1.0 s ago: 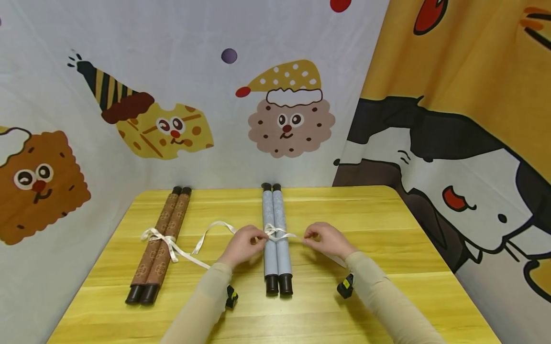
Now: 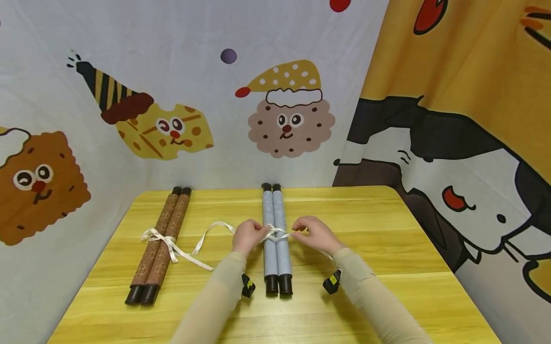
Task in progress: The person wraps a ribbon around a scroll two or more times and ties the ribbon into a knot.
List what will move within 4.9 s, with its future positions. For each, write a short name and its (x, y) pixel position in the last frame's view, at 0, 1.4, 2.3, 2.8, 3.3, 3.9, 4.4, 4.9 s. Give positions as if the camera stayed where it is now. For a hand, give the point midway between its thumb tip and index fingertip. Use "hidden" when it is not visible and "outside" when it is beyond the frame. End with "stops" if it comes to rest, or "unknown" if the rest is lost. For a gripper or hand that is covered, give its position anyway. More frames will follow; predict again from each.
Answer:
right hand: (294, 234) (289, 237) (290, 240) (287, 239) (287, 232) (282, 231) stops

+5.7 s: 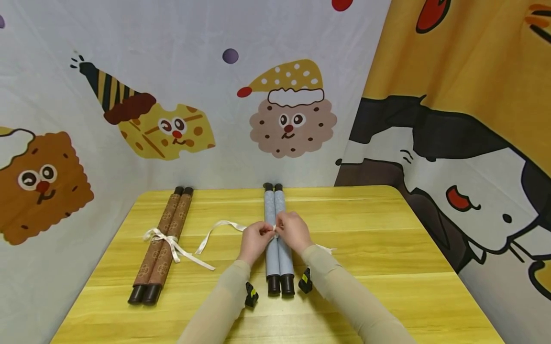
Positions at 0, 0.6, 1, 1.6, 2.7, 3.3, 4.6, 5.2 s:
left hand: (274, 232) (271, 227) (272, 227) (269, 226) (268, 226) (258, 227) (242, 226) (243, 227)
right hand: (279, 227) (277, 229) (276, 228) (278, 226) (271, 242) (283, 237) (290, 239) (295, 223)

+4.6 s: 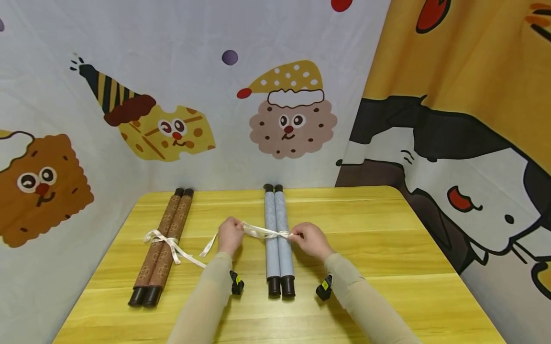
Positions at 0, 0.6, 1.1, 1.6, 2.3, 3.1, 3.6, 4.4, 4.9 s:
left hand: (242, 227) (243, 229) (242, 229) (242, 229) (237, 222) (245, 224) (275, 232) (286, 233) (278, 238)
right hand: (290, 240) (296, 225) (297, 222) (296, 226) (306, 225) (313, 221) (306, 231) (304, 237) (305, 237)

